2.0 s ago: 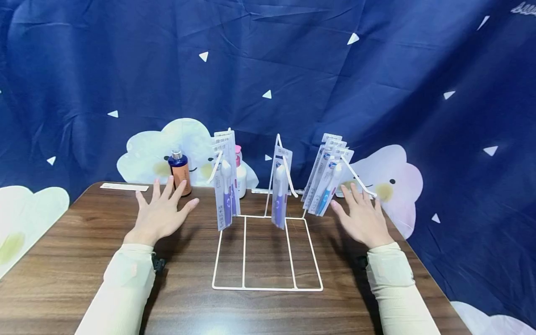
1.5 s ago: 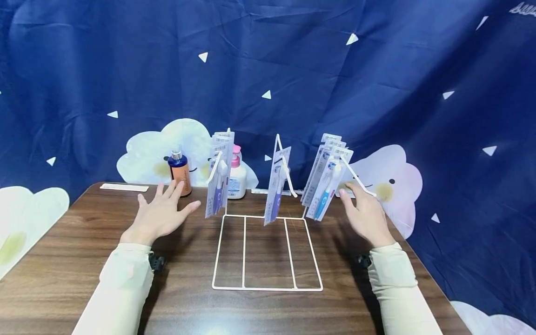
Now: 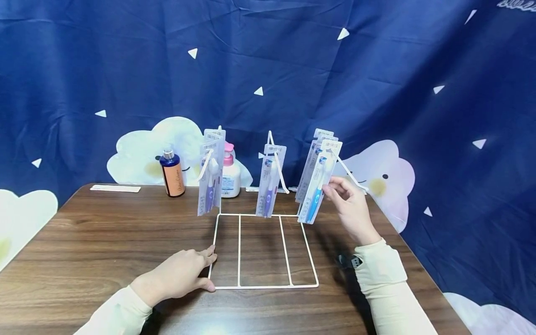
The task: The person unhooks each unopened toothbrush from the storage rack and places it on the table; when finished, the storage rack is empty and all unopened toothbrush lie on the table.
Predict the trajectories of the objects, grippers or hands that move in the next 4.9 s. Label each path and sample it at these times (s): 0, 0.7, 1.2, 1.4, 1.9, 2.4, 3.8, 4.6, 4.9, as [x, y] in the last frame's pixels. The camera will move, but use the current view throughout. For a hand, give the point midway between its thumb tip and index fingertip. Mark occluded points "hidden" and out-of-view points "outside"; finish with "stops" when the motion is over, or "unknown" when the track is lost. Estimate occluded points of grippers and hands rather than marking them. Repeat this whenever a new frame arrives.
packaged blue toothbrush: [319, 182] [334, 179] [343, 185] [338, 195] [330, 217] [326, 229] stops
packaged blue toothbrush: [314, 174] [314, 174] [314, 174] [314, 174] [314, 174] [314, 174] [314, 174] [321, 181] [322, 181]
right hand: [330, 184] [344, 179] [352, 182] [349, 188] [339, 204] [336, 215] [329, 180] stops

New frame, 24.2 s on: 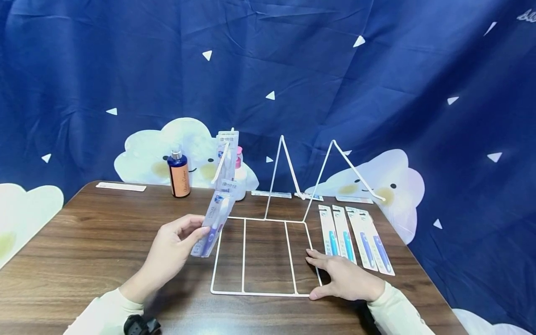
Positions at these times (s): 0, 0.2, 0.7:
packaged purple toothbrush: [214, 219] [200, 212] hidden
left hand: [217, 223] [206, 217] unknown

